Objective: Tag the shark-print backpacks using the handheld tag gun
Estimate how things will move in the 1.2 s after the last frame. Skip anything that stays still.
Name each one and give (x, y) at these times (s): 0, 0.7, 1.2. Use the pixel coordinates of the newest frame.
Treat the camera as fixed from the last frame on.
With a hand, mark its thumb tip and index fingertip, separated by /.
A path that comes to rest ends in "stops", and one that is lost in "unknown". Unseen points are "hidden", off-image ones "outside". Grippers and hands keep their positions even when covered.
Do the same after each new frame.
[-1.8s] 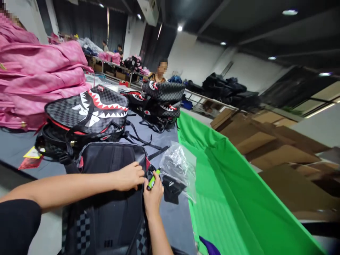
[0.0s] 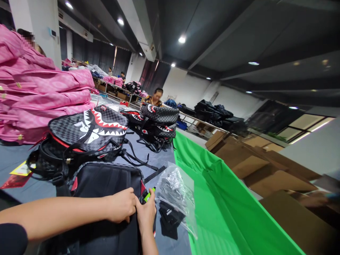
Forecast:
black checkered shark-print backpack: (104, 212) (99, 234) (101, 214)
lime green handheld tagging tool: (149, 196) (155, 210) (151, 212)
left hand: (130, 224)/(128, 211) (131, 217)/(131, 211) (132, 214)/(129, 211)
right hand: (138, 197)/(149, 189) (152, 205)/(151, 204) (143, 203)/(142, 211)

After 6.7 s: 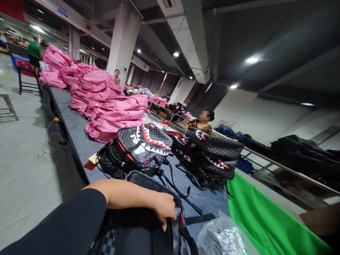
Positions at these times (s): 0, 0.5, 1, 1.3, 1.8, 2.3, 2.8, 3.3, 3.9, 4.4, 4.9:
black checkered shark-print backpack: (141, 223) outside outside outside outside outside outside outside outside outside outside
lime green handheld tagging tool: hidden hidden outside outside outside outside outside (169, 254) outside outside (170, 253)
left hand: (166, 232)/(168, 219) outside/(168, 242) (168, 249)/(183, 237) (161, 234)/(185, 218) (163, 242)/(191, 230) (164, 235)/(181, 217) (161, 231)/(178, 211) (161, 229)/(177, 211) (161, 226)/(176, 211) (161, 226)/(177, 211) (163, 231)/(177, 211)

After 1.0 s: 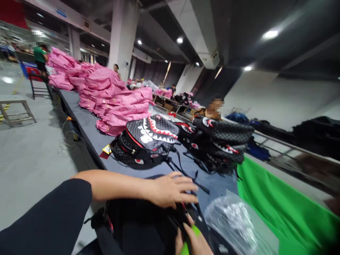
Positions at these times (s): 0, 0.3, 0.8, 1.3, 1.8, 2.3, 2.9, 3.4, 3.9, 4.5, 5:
black checkered shark-print backpack: (154, 220) (159, 254) (160, 233) (159, 230) (159, 226) (159, 223) (156, 223) (157, 222) (160, 226) (164, 234) (164, 239)
lime green handheld tagging tool: (190, 239) (174, 247) (190, 232) (183, 219) (183, 215) (178, 212) (179, 213) (179, 213) (179, 211) (184, 219) (181, 218)
left hand: (177, 205)/(189, 196) (171, 200)/(192, 188) (173, 206)/(196, 196) (173, 201)/(188, 188) (171, 198)/(185, 184) (171, 197)/(185, 184) (171, 195)/(184, 184) (171, 195)/(184, 184) (173, 199)/(185, 184) (167, 199)/(186, 184) (162, 189)/(182, 180)
right hand: (180, 225)/(180, 218) (173, 227)/(171, 223) (181, 221)/(186, 216) (179, 216)/(177, 211) (177, 211)/(175, 205) (174, 208)/(174, 206) (175, 204)/(174, 205) (175, 208)/(174, 205) (176, 205)/(174, 204) (180, 211)/(176, 211) (179, 211)/(176, 211)

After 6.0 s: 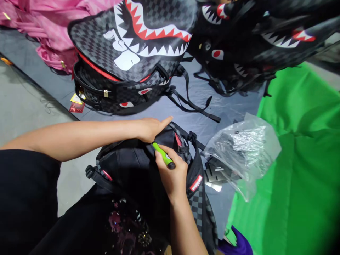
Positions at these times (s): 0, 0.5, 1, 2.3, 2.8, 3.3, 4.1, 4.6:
black checkered shark-print backpack: (151, 178) (152, 176) (150, 174) (152, 170) (151, 173) (150, 172) (155, 169) (168, 190)
lime green handheld tagging tool: (164, 156) (163, 156) (168, 159) (165, 155) (164, 157) (165, 155) (231, 174) (263, 200)
small black tag: hidden hidden hidden hidden hidden hidden (219, 167) (247, 180)
left hand: (153, 138)/(172, 118) (154, 138)/(172, 118) (153, 137)/(172, 118) (154, 136)/(172, 117) (155, 135)/(172, 117) (155, 135)/(172, 117) (157, 136)/(173, 117) (199, 152)/(216, 125)
right hand: (158, 153)/(157, 148) (158, 153)/(157, 147) (163, 159)/(165, 154) (161, 153)/(160, 147) (161, 153)/(158, 146) (162, 154)/(160, 146) (216, 171)/(224, 169) (247, 186)/(239, 184)

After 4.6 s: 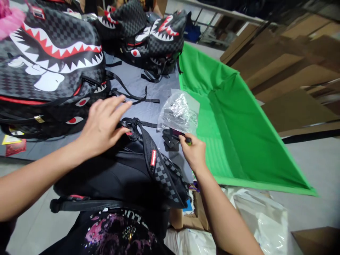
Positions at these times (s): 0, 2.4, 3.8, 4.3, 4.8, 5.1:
black checkered shark-print backpack: (120, 169) (165, 184) outside outside stops
black checkered shark-print backpack: (48, 64) (48, 64) (48, 64) (54, 77) (25, 63) (109, 155)
lime green handheld tagging tool: (188, 140) hidden hidden hidden (205, 180) (196, 198)
left hand: (129, 130)/(131, 107) (150, 186)/(177, 142) outside (83, 91)/(74, 79) unknown

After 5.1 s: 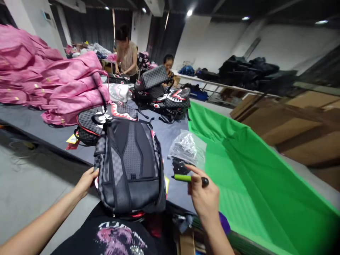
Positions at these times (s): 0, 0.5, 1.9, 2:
lime green handheld tagging tool: (190, 179) (157, 173) (169, 171) (169, 166)
left hand: (98, 163)/(100, 162) (130, 201)/(138, 188) (153, 157)/(154, 150) (152, 159)/(154, 153)
right hand: (188, 171)/(184, 164) (153, 174)/(156, 165) (164, 167)/(166, 165) (163, 162)/(165, 161)

